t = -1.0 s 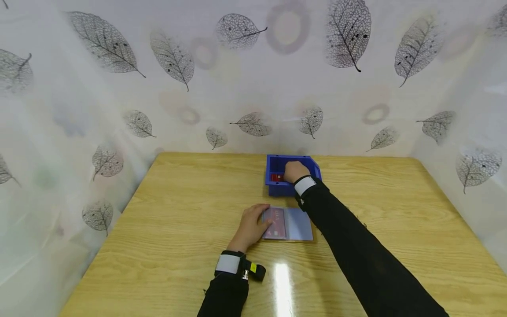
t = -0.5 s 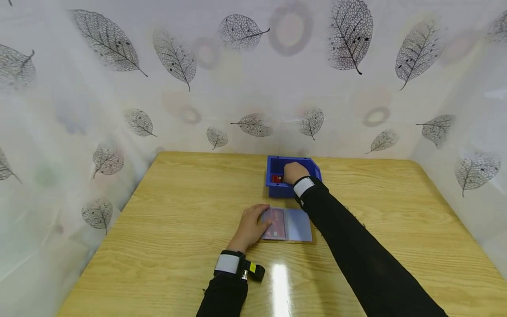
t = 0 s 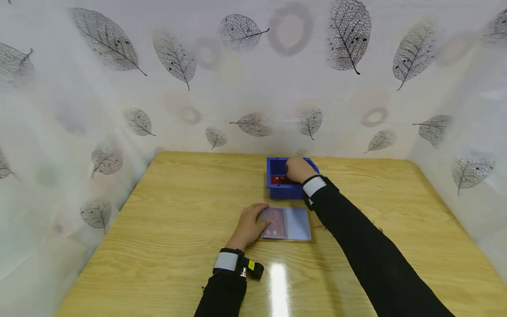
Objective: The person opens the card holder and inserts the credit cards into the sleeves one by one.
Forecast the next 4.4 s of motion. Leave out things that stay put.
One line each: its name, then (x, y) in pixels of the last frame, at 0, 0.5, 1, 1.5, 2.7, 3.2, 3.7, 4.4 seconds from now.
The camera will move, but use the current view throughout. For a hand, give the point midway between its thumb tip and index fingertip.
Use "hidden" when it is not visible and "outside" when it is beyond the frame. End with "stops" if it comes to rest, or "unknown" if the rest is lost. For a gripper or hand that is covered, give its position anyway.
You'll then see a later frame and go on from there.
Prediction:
red VIP credit card: hidden (317, 183) (304, 180) (295, 221) (295, 219) (294, 221) (291, 228) (277, 221)
right hand: (290, 174) (305, 171) (304, 166) (299, 209) (301, 210) (300, 213) (293, 218) (280, 213)

